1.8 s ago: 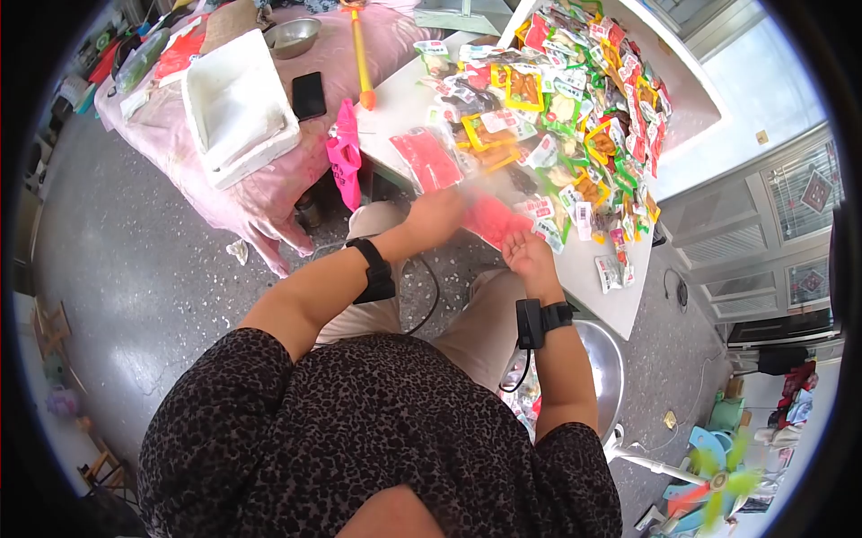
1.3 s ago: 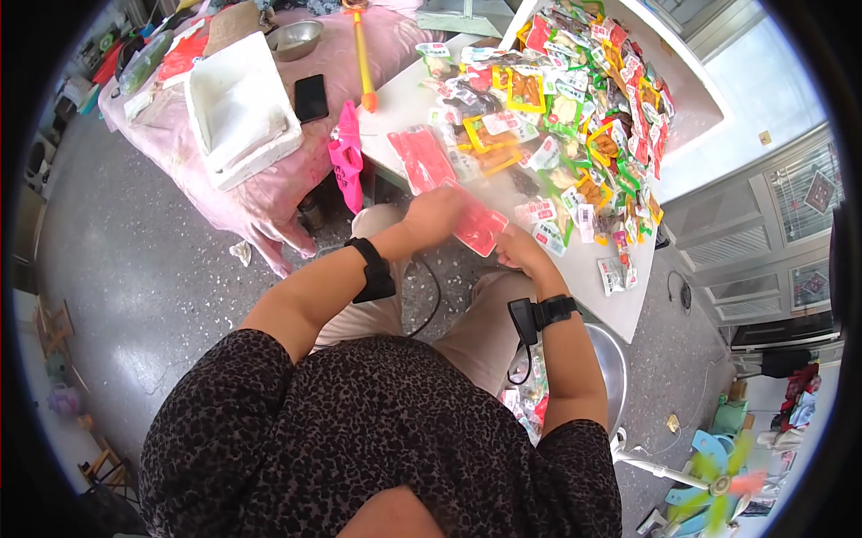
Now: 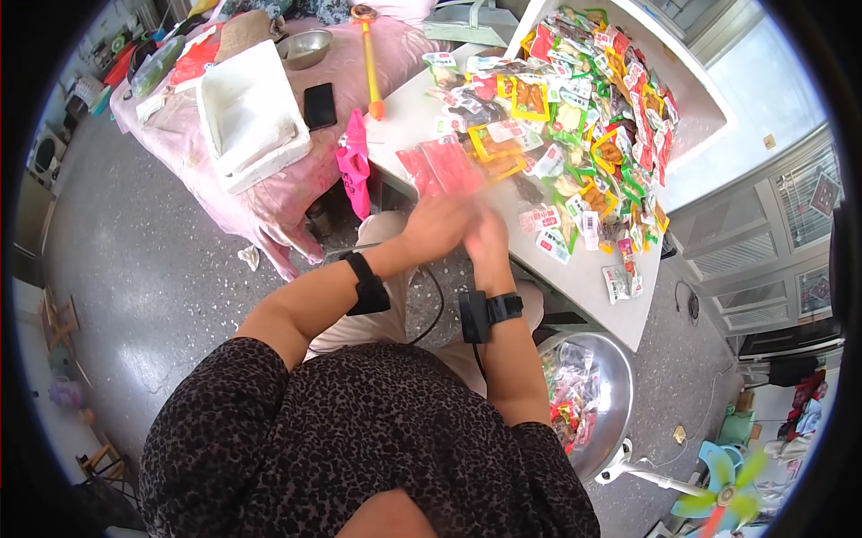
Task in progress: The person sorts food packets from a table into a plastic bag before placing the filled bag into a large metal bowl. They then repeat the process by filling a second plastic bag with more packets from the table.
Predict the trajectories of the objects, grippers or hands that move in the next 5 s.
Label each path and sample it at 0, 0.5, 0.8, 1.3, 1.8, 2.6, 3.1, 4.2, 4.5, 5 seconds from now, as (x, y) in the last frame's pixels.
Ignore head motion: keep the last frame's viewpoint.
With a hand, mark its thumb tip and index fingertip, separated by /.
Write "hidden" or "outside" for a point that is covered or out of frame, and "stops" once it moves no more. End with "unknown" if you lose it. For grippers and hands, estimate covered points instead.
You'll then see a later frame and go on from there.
clear plastic zip bag: (444, 175) (448, 171) (443, 180) (476, 268) (532, 323) (553, 470) (560, 474) hidden hidden hidden
red food packet: (453, 164) (456, 166) (440, 191) (471, 277) (527, 335) (550, 470) (558, 472) hidden hidden hidden
left hand: (461, 230)/(470, 215) (441, 188)/(456, 183) (440, 134)/(450, 136) (457, 222)/(464, 230) (473, 265)/(483, 266) (424, 228)/(425, 228) (430, 225)/(432, 226) (395, 204)/(397, 202) (309, 133)/(307, 121) (251, 139)/(250, 137)
right hand: (477, 204)/(475, 197) (519, 214)/(524, 208) (532, 188)/(551, 161) (519, 279)/(524, 266) (557, 335)/(557, 333) (566, 474)/(562, 474) (571, 481)/(569, 478) (556, 313)/(563, 305) (518, 296)/(528, 283) (515, 292)/(522, 282)

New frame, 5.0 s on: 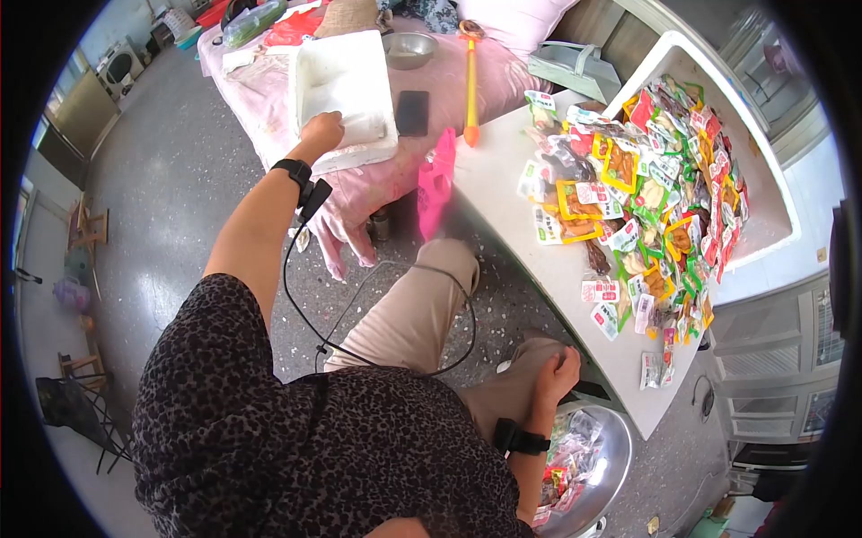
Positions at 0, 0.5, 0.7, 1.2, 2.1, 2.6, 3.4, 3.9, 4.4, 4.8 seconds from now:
clear plastic zip bag: hidden hidden hidden (331, 116) (501, 313) (506, 310) (496, 303) (520, 263) (493, 205) (493, 210)
left hand: (337, 125)/(337, 123) (350, 130)/(341, 130) (345, 121)/(338, 123) (331, 79)/(323, 89) (550, 298)/(551, 300) (549, 317)/(540, 322) (530, 325)/(520, 323) (503, 275)/(514, 268) (507, 236)/(504, 234) (515, 233)/(513, 230)
right hand: (558, 357)/(568, 349) (557, 359)/(565, 351) (557, 360)/(565, 353) (557, 360)/(565, 353) (538, 316)/(546, 305) (539, 329)/(538, 315) (525, 330)/(524, 318) (543, 290)/(543, 282) (570, 248)/(574, 244) (567, 234)/(569, 231)

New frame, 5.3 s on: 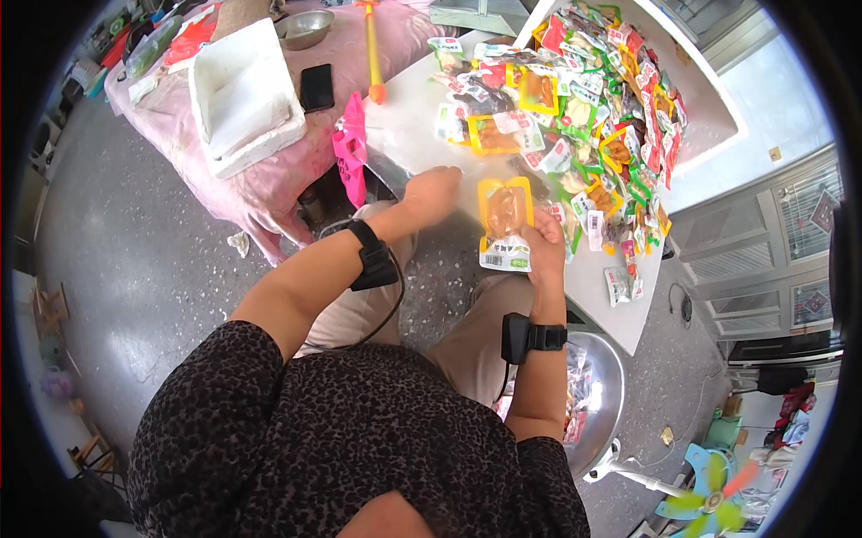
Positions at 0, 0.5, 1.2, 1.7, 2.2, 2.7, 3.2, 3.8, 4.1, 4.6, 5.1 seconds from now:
clear plastic zip bag: (415, 161) (434, 175) (446, 172) (456, 163) (446, 156) (445, 153) (436, 155) (433, 160) stops
yellow food packet: (505, 222) (491, 244) (475, 206) (461, 162) (446, 149) (444, 145) (432, 148) (434, 153) stops
yellow food packet: (489, 133) (489, 133) (489, 133) (489, 133) (489, 133) (478, 139) (470, 148) (504, 191) (505, 198) (497, 188) (528, 202)
left hand: (455, 187)/(452, 183) (460, 212)/(464, 203) (474, 204)/(478, 195) (478, 211)/(479, 208) (465, 203)/(463, 201) (466, 203)/(466, 199) (467, 204)/(465, 200) (462, 203)/(465, 193) (463, 207)/(475, 196) (464, 208)/(467, 203) (465, 204)/(464, 201)
right hand: (523, 226)/(525, 209) (505, 232)/(500, 218) (486, 234)/(486, 229) (489, 202)/(491, 199) (539, 150)/(541, 143) (516, 142)/(520, 143) (501, 151)/(504, 155) (520, 229)/(522, 223) (538, 230)/(540, 227) (523, 211)/(524, 206) (546, 219)/(551, 205)

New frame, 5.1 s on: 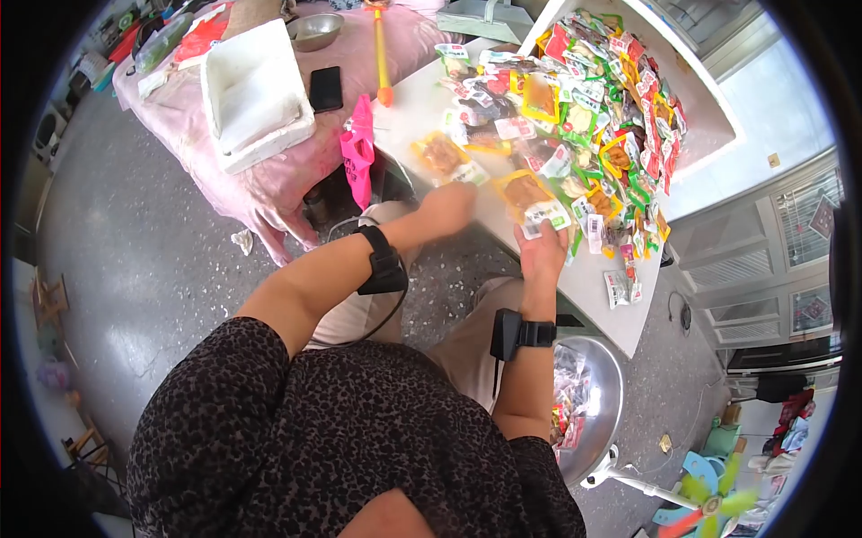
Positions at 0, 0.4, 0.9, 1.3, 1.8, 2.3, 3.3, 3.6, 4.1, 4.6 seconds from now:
yellow food packet: (529, 202) (516, 229) (466, 184) (453, 173) (452, 158) stops
yellow food packet: (603, 202) (603, 202) (603, 202) (603, 202) (603, 202) (603, 199) (570, 221) (522, 232) (514, 229) (514, 228)
left hand: (469, 204)/(468, 202) (476, 196)/(473, 197) (489, 218)/(485, 212) (486, 219)/(483, 217) (481, 197)/(482, 193) (477, 198)/(477, 196) (480, 198)/(476, 197) (483, 202)/(479, 199) (482, 205)/(480, 198) (471, 185)/(470, 187)
right hand: (547, 219)/(552, 206) (542, 246)/(541, 228) (489, 217)/(488, 206) (481, 210)/(474, 211) (509, 206)/(504, 202) (583, 215)/(592, 202) (606, 230)/(601, 223) (557, 238)/(552, 228) (544, 235)/(538, 225) (548, 243)/(543, 232)

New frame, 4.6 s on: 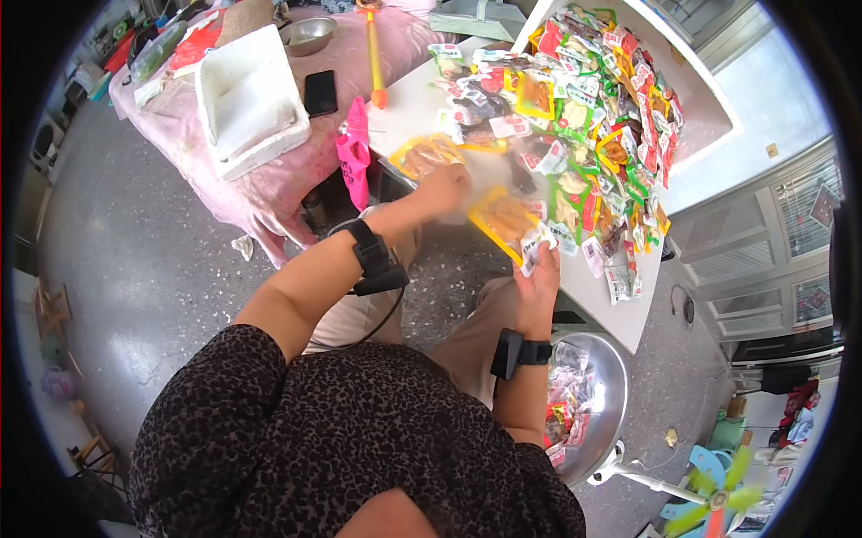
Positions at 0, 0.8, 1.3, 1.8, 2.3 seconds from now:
yellow food packet: (512, 226) (498, 212) (457, 169) (443, 158) (439, 151)
left hand: (466, 184)/(466, 186) (488, 208)/(492, 197) (473, 213)/(470, 209) (464, 216)/(474, 200) (437, 195)/(449, 184)
right hand: (546, 240)/(541, 230) (523, 216)/(515, 206) (479, 208)/(480, 204) (472, 197)/(466, 187) (508, 203)/(515, 198)

